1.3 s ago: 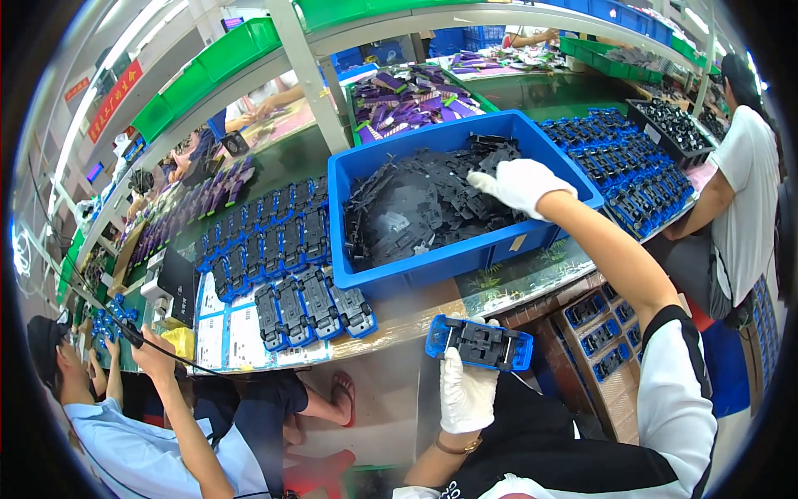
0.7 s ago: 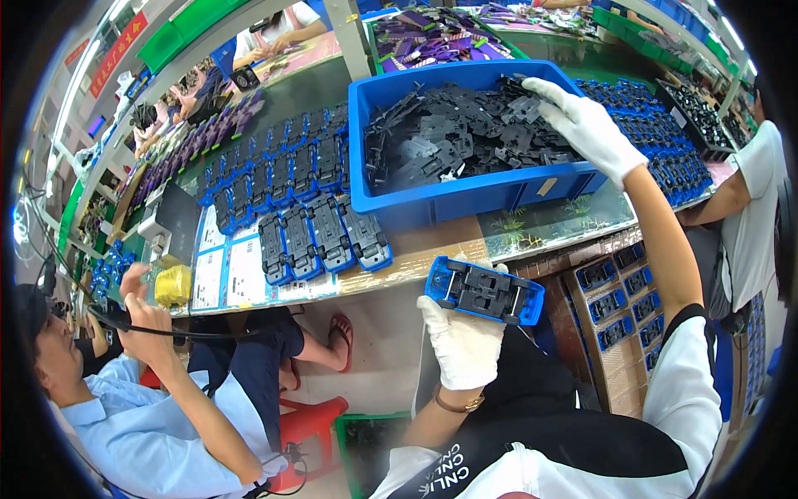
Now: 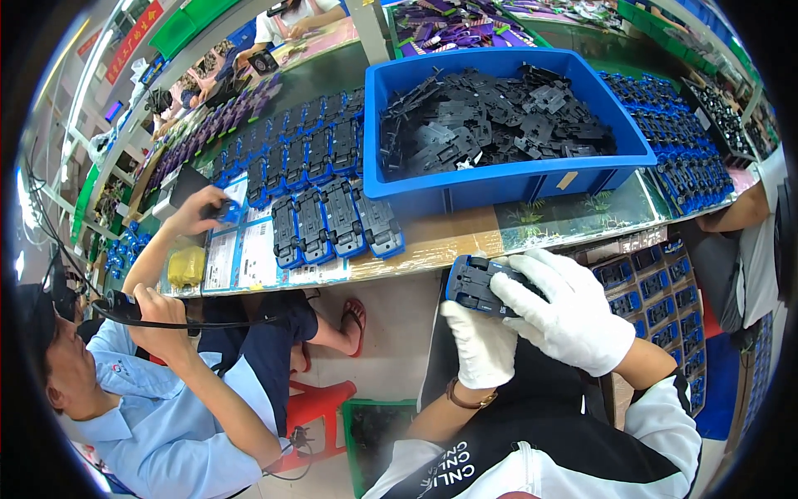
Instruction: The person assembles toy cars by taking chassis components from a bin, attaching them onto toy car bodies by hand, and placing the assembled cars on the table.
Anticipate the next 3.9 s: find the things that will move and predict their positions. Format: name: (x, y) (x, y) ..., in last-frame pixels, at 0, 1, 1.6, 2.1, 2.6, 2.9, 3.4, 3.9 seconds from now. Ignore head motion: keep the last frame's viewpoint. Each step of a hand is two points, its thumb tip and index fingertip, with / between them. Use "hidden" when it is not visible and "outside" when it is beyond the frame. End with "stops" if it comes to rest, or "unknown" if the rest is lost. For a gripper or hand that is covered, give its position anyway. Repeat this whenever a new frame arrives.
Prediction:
blue toy car body: (493, 287) (502, 293) (502, 295) (358, 302) (242, 197) hidden hidden hidden
black plastic chassis plate: (489, 286) (503, 296) (500, 299) (355, 304) (242, 195) hidden hidden hidden
blue toy car body: hidden hidden hidden hidden hidden (675, 183) (685, 193) (577, 244)
left hand: (436, 308)/(476, 262) (497, 288)/(490, 261) (496, 298)/(485, 263) (349, 305)/(339, 284) (247, 211)/(250, 199) (225, 194)/(230, 191) (289, 229)/(253, 204) (550, 252)/(526, 211)
right hand: (513, 323)/(504, 284) (579, 316)/(579, 278) (541, 305)/(528, 276) (512, 327)/(506, 286) (601, 300)/(599, 286) (661, 251)/(666, 237) (689, 223)/(696, 219) (612, 297)/(608, 268)

